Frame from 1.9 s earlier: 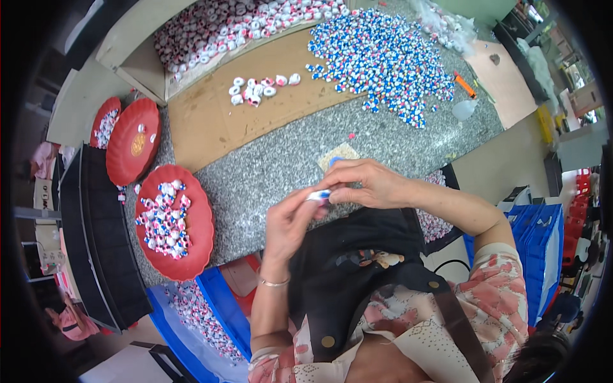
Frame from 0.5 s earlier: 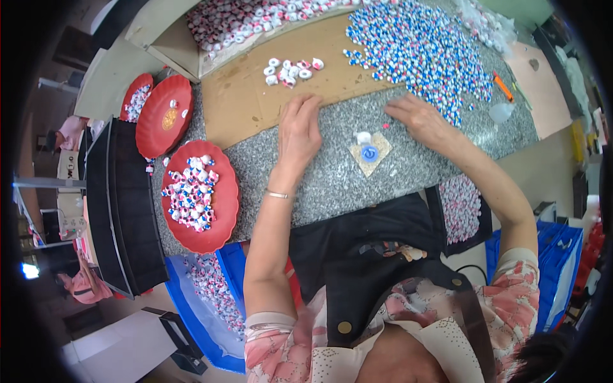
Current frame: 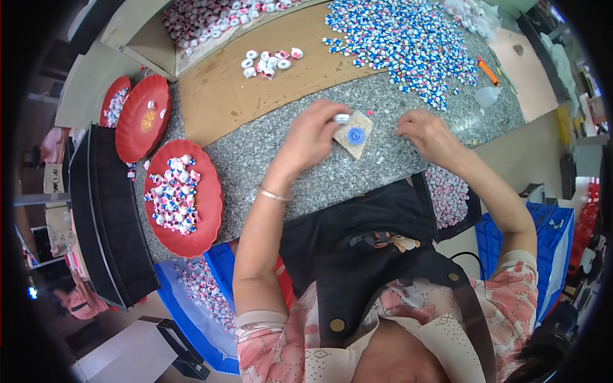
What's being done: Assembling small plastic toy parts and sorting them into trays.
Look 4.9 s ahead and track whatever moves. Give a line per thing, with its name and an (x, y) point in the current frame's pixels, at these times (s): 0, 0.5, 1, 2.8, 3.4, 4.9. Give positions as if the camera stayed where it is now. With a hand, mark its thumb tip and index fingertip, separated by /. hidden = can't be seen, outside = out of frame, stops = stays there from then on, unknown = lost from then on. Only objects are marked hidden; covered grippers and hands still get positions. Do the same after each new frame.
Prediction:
white and pink toy head: (342, 119) (303, 118) (299, 159) (299, 177) hidden hidden
small blue and white toy body: hidden (401, 127) (404, 122) (412, 117) stops
small gray rag: (518, 50) (518, 50) (518, 50) hidden (429, 148) (372, 153)
left hand: (337, 129)/(345, 116) (304, 129)/(306, 115) (299, 164)/(299, 147) (329, 179)/(302, 162) (324, 154)/(312, 139) (303, 178)/(298, 169)

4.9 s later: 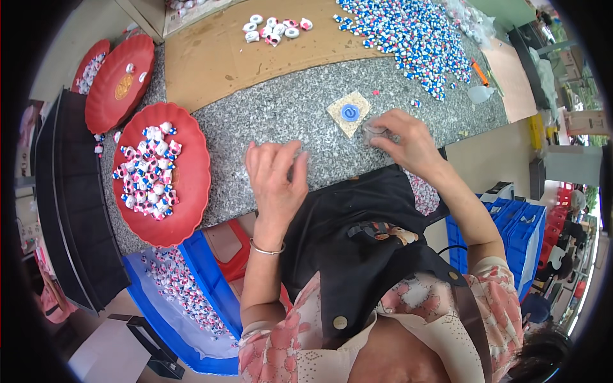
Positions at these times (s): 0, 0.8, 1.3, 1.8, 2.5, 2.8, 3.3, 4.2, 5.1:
small gray rag: (374, 134) (403, 109) (378, 122) (385, 117) (430, 109) (373, 118) (368, 133) (378, 125) (512, 59)
left hand: (302, 155)/(300, 144) (321, 134)/(323, 115) (314, 134)/(313, 118) (311, 135)/(311, 120) (309, 135)/(310, 122) (308, 136)/(310, 122) (309, 137)/(309, 124) (316, 132)/(322, 118) (264, 136)/(262, 131)
right hand: (379, 136)/(377, 126) (413, 111)/(414, 107) (379, 123)/(381, 117) (384, 119)/(384, 115) (430, 120)/(424, 119) (374, 128)/(373, 122) (370, 146)/(370, 142) (387, 130)/(382, 125) (516, 72)/(521, 73)

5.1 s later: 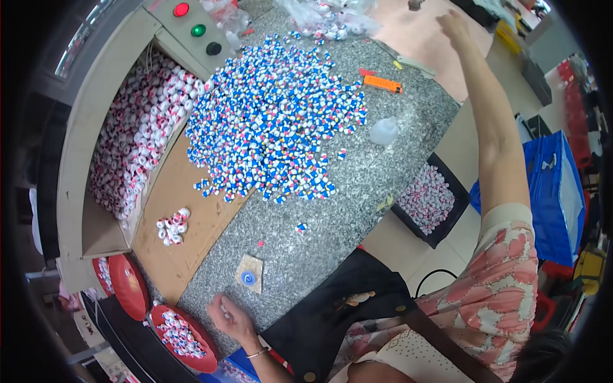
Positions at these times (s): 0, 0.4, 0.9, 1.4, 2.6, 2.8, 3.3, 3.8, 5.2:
white and pink toy head: hidden hidden hidden hidden (236, 299) (235, 296) (245, 303) (244, 308) (275, 306)
small blue and white toy body: (301, 228) (301, 228) hidden hidden (302, 221) (302, 218) (301, 228) (295, 237) (271, 313)
cardboard scrap with blue cap: (249, 276) (249, 276) (248, 277) (250, 272) (261, 285) stops
left hand: (221, 303)/(218, 298) (224, 300)/(218, 295) (266, 292)/(234, 274) (264, 286)/(235, 272) (235, 303)/(226, 281) (240, 303)/(228, 285) (247, 310)/(238, 295) (247, 314)/(237, 301) (275, 309)/(274, 296)
right hand: (430, 16)/(436, 10) (405, 104)/(400, 91) (277, 245)/(256, 246) (275, 242)/(248, 245) (319, 213)/(309, 206) (312, 216)/(302, 212) (310, 225)/(301, 223) (302, 235)/(296, 229) (279, 311)/(270, 310)

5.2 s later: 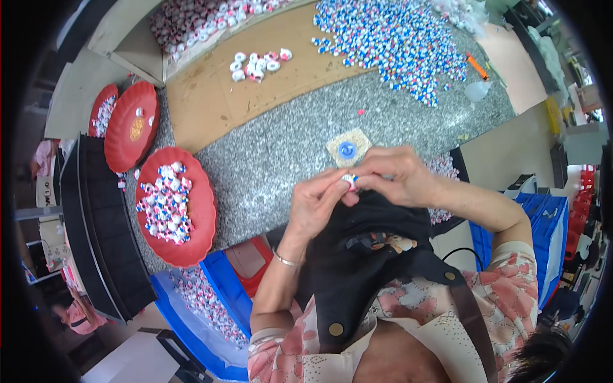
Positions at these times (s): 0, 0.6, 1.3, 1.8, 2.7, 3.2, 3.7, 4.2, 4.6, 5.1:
white and pink toy head: (348, 182) (279, 182) (204, 183) (207, 187) (324, 151) (334, 153) (348, 159) (358, 166) (352, 162) (366, 163)
small blue and white toy body: (355, 179) (273, 180) (193, 183) (196, 186) (311, 157) (320, 160) hidden hidden hidden (372, 174)
left hand: (347, 185)/(353, 169) (165, 209)/(154, 197) (192, 192)/(194, 178) (196, 197)/(196, 180) (320, 159)/(315, 140) (330, 163)/(322, 141) (343, 170)/(345, 147) (351, 176)/(361, 166) (351, 172)/(345, 153) (365, 167)/(364, 146)
right hand: (361, 182)/(353, 176) (357, 69)/(348, 62) (361, 62)/(354, 57) (359, 61)/(346, 55) (335, 161)/(333, 145) (347, 159)/(345, 142) (354, 164)/(343, 155) (362, 170)/(355, 167) (370, 175)/(356, 161) (378, 168)/(369, 142)

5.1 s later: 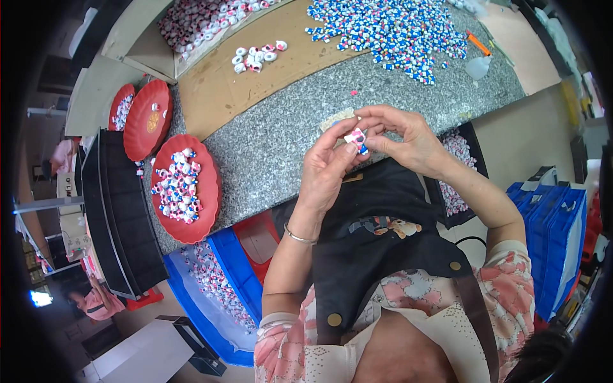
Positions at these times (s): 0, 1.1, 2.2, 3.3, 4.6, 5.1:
white and pink toy head: (355, 138) (446, 30) hidden hidden hidden hidden
bunch of white and pink toy heads: (257, 57) (257, 57) (257, 57) (257, 57) (273, 81) (256, 103)
small blue and white toy body: hidden hidden hidden (432, 89) (412, 85) (395, 101)
left hand: (352, 141)/(353, 122) (340, 113)/(336, 88) (276, 126)/(281, 123) (259, 143)/(265, 143) (283, 87)/(276, 76) (255, 113)/(249, 99)
right hand: (367, 142)/(357, 118) (453, 31)/(448, 46) (330, 45)/(322, 37) (435, 87)/(434, 82) (418, 89)/(412, 81) (397, 107)/(392, 99)

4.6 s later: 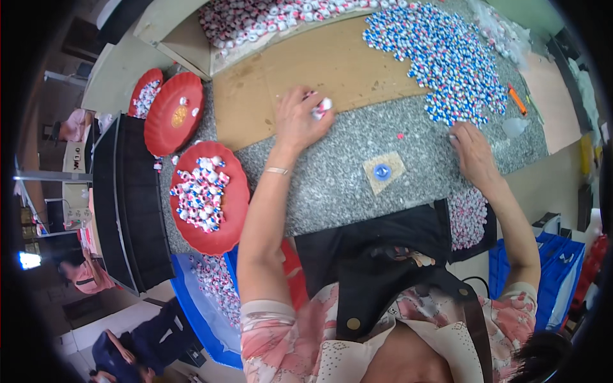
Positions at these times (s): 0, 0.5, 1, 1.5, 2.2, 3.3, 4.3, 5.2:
bunch of white and pink toy heads: (317, 104) (298, 127) (271, 160) stops
white and pink toy head: hidden (291, 126) (336, 174) (343, 187) (342, 192) (356, 186) (370, 206) hidden
small blue and white toy body: (452, 137) (433, 150) (428, 164) (426, 164) (382, 170) (381, 168) (378, 205) hidden
left hand: (327, 113)/(321, 99) (295, 136)/(291, 119) (333, 181)/(336, 153) (345, 195)/(341, 169) (343, 203)/(339, 180) (361, 195)/(353, 177) (367, 208)/(377, 197) (299, 148)/(300, 139)
right hand: (457, 142)/(453, 133) (434, 156)/(432, 147) (434, 169)/(428, 159) (436, 168)/(430, 162) (400, 177)/(390, 171) (399, 174)/(393, 170) (385, 204)/(379, 201) (441, 133)/(434, 125)

